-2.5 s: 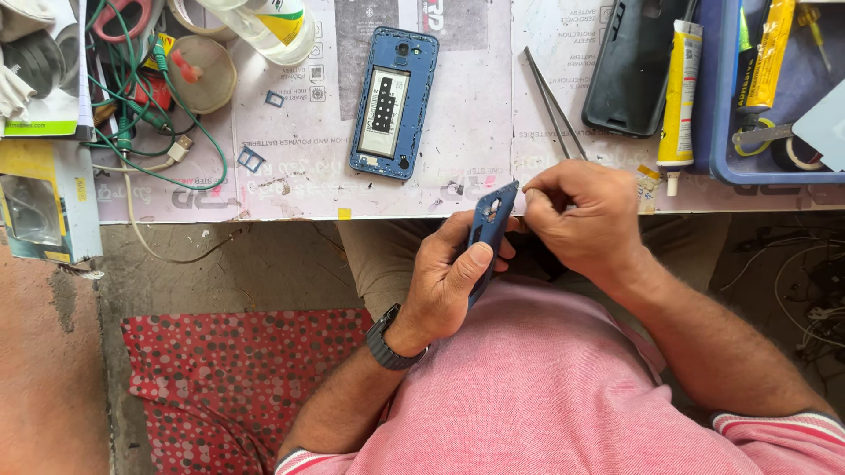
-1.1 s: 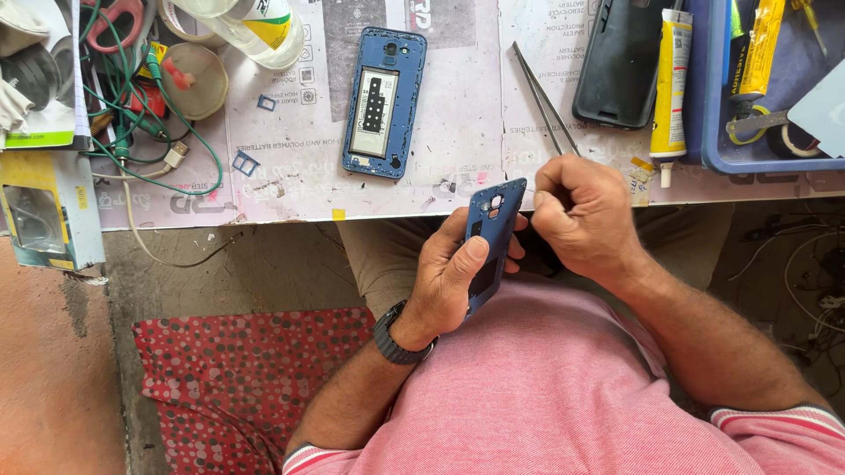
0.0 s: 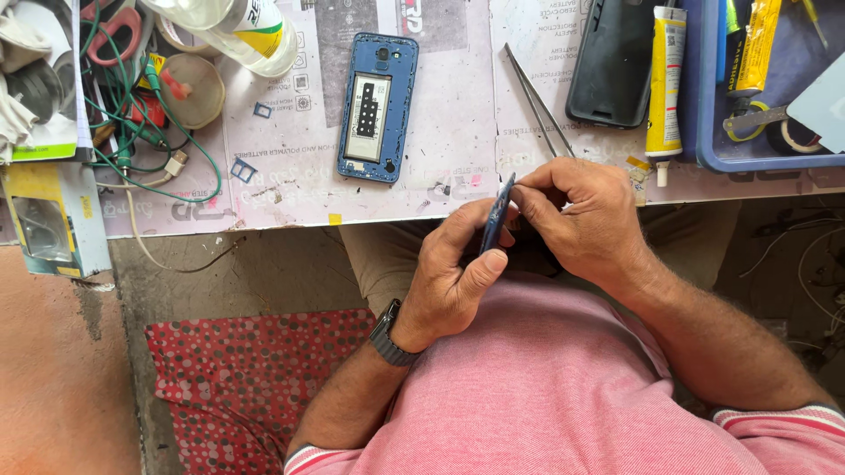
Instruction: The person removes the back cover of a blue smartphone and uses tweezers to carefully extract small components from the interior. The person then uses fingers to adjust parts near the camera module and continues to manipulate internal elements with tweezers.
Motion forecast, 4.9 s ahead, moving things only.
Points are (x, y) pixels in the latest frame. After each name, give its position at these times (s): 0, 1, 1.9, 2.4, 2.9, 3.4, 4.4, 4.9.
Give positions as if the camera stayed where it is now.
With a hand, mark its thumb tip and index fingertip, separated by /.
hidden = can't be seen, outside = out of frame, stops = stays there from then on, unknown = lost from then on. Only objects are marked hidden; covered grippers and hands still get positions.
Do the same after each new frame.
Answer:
blue phone back cover: (494, 227) (478, 249) (473, 251) (485, 247) (490, 248) (487, 252) (487, 252) (495, 257)
left hand: (504, 256)/(502, 202) (462, 249)/(495, 206) (455, 247)/(491, 205) (482, 260)/(501, 203) (486, 261)/(508, 204) (482, 254)/(511, 212) (473, 230)/(515, 214) (488, 229)/(525, 231)
right hand: (521, 190)/(524, 187) (528, 212)/(535, 191) (564, 159)/(570, 169) (514, 201)/(522, 191) (520, 198)/(536, 199) (593, 180)/(596, 184) (518, 189)/(516, 177) (511, 196)/(501, 181)

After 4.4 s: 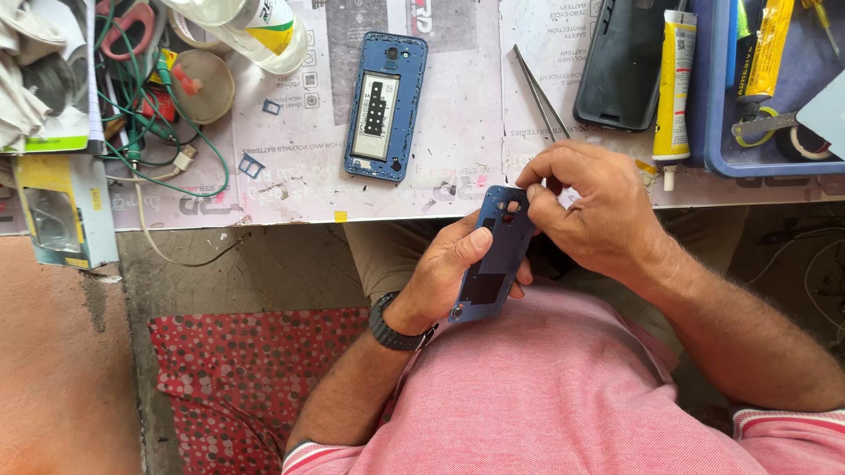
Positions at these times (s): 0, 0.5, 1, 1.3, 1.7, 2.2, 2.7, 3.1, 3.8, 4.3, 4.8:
blue phone back cover: (494, 253) (502, 258) (501, 260) (503, 261) (503, 258) (489, 241) (503, 179) (494, 160) (491, 149) (471, 124) (470, 124)
metal tweezers: (544, 103) (544, 103) (544, 103) (544, 103) (544, 103) (544, 103) (544, 103) (544, 103) (544, 103) (546, 105) (643, 165)
left hand: (480, 231)/(523, 216) (495, 231)/(533, 233) (496, 232)/(537, 239) (497, 229)/(536, 237) (496, 225)/(535, 237) (463, 201)/(527, 214) (445, 149)/(530, 148) (434, 133)/(519, 126) (428, 129)/(512, 111) (410, 119)/(488, 87) (462, 118)/(486, 73)
right hand: (526, 191)/(525, 179) (519, 198)/(510, 183) (520, 203)/(510, 195) (531, 196)/(515, 186) (523, 210)/(517, 192) (578, 234)/(594, 237) (507, 281)/(507, 246) (499, 277)/(508, 260) (563, 200)/(577, 197) (559, 144)/(566, 114) (602, 186)/(610, 172)

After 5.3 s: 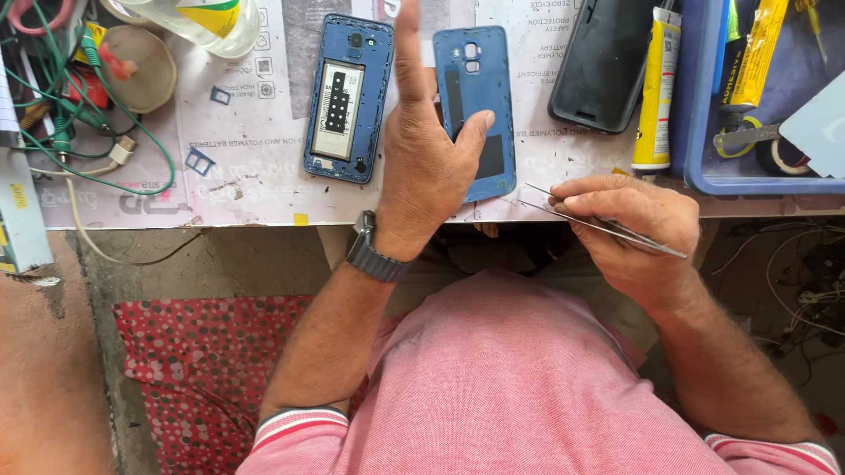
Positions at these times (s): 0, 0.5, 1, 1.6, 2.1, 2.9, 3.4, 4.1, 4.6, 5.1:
blue phone back cover: (475, 113) (485, 131) (486, 139) (487, 139) (486, 139) stops
metal tweezers: (605, 224) (602, 193) (596, 191) (590, 188) (587, 190) (584, 194) (609, 159) (509, 194) (530, 225) (574, 300)
left hand: (485, 114)/(412, 27) (502, 151)/(488, 92) (499, 165)/(491, 105) (496, 168)/(492, 101) (495, 168)/(491, 101) stops
right hand: (561, 212)/(574, 200) (560, 195)/(571, 184) (555, 198)/(570, 185) (550, 195)/(563, 185) (553, 195)/(565, 185) (551, 202)/(565, 188) (593, 203)/(581, 180) (508, 197)/(519, 193) (532, 234)/(537, 219) (554, 306)/(571, 315)

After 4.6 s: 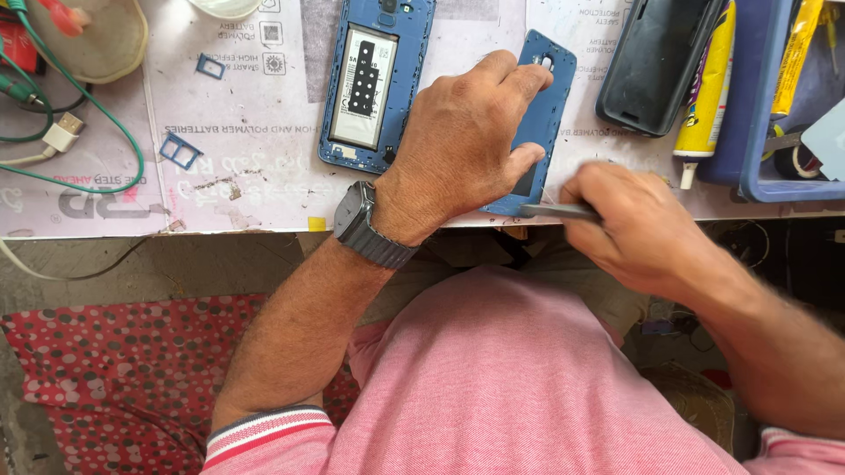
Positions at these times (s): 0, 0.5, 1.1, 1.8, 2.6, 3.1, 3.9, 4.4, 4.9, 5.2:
blue phone back cover: (533, 124) (531, 121) (530, 110) (529, 104) (530, 102) (533, 105) (531, 109) stops
metal tweezers: (578, 212) (624, 292) (658, 219) (640, 216) (637, 216) (652, 207) (578, 221) (538, 240) (627, 284) (618, 207)
left hand: (540, 154)/(543, 78) (542, 149)/(542, 72) (545, 153)/(539, 58) (541, 148)/(536, 59) (542, 148)/(539, 56) (545, 149)/(542, 57) (545, 152)/(540, 61) stops
right hand: (569, 222)/(575, 205) (592, 297)/(605, 306) (586, 223)/(592, 200) (576, 209)/(579, 196) (574, 207)/(581, 198) (576, 201)/(583, 192) (558, 208)/(543, 190) (543, 220)/(552, 198) (588, 280)/(593, 281) (572, 218)/(571, 202)

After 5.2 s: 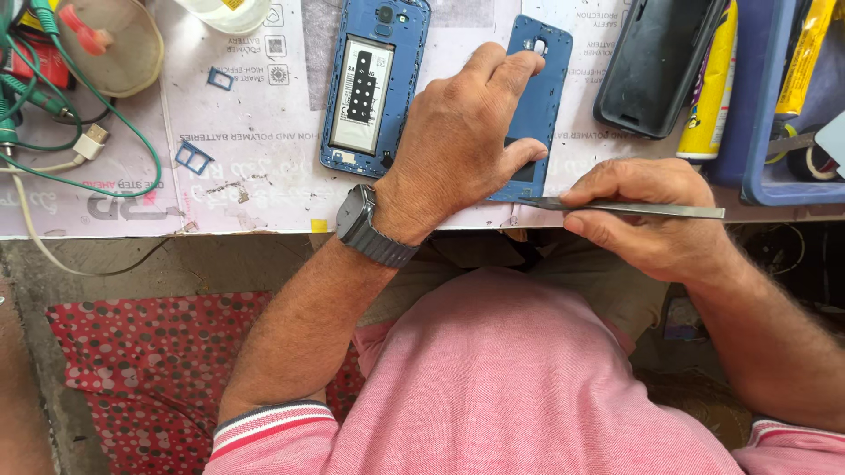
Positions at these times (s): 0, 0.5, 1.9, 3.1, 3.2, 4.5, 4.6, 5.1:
blue phone back cover: (529, 111) (530, 111) (530, 110) (531, 111) (531, 111) (529, 107) (528, 101) (494, 144)
metal tweezers: (622, 207) (633, 192) (629, 197) (624, 204) (626, 196) (638, 239) (640, 236) (712, 229)
left hand: (546, 157)/(536, 62) (547, 155)/(540, 62) (545, 154)/(536, 62) (546, 155)/(539, 61) (548, 154)/(539, 61) (521, 126)/(538, 96) (520, 123)/(534, 106) (488, 171)/(470, 150)
right hand: (576, 218)/(575, 202) (579, 193)/(582, 184) (574, 196)/(580, 196) (567, 204)/(571, 201) (572, 197)/(575, 194) (585, 247)/(589, 221) (596, 237)/(592, 224) (696, 210)/(651, 221)

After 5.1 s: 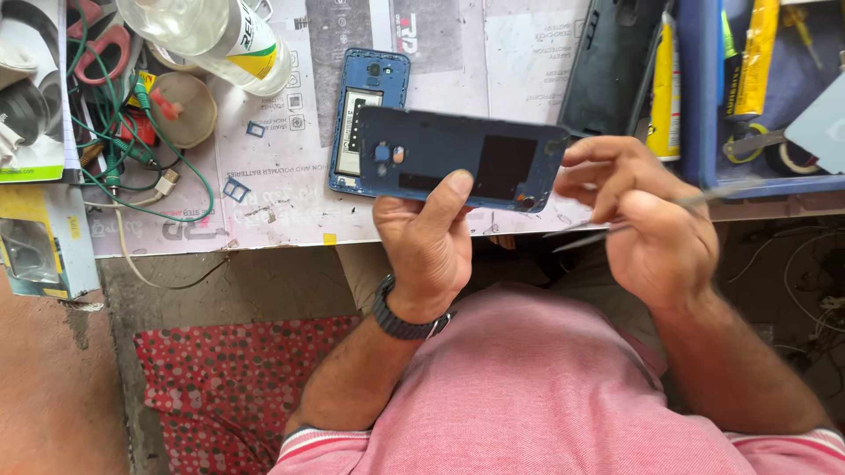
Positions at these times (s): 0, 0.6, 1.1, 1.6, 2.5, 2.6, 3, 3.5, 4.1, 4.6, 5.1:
blue phone back cover: (462, 158) (477, 187) (456, 187) stops
metal tweezers: (647, 214) (601, 133) (618, 195) (572, 224) (554, 244) (558, 238) (562, 233) (569, 231) (580, 207) (592, 193) (581, 203)
left hand: (462, 180)/(442, 163) (474, 250)/(470, 169) (478, 232)/(478, 168) (480, 233)/(477, 173) (476, 233)/(472, 169) (476, 231)/(471, 167) (478, 232)/(472, 169) (478, 235)/(474, 171) (475, 236)/(486, 176) stops
right hand: (631, 198)/(598, 212) (534, 178)/(539, 129) (606, 184)/(581, 181) (538, 221)/(540, 203) (512, 233)/(525, 225) (514, 227)/(527, 221) (515, 226)/(528, 222) (519, 224)/(534, 218) (535, 200)/(548, 193) stops

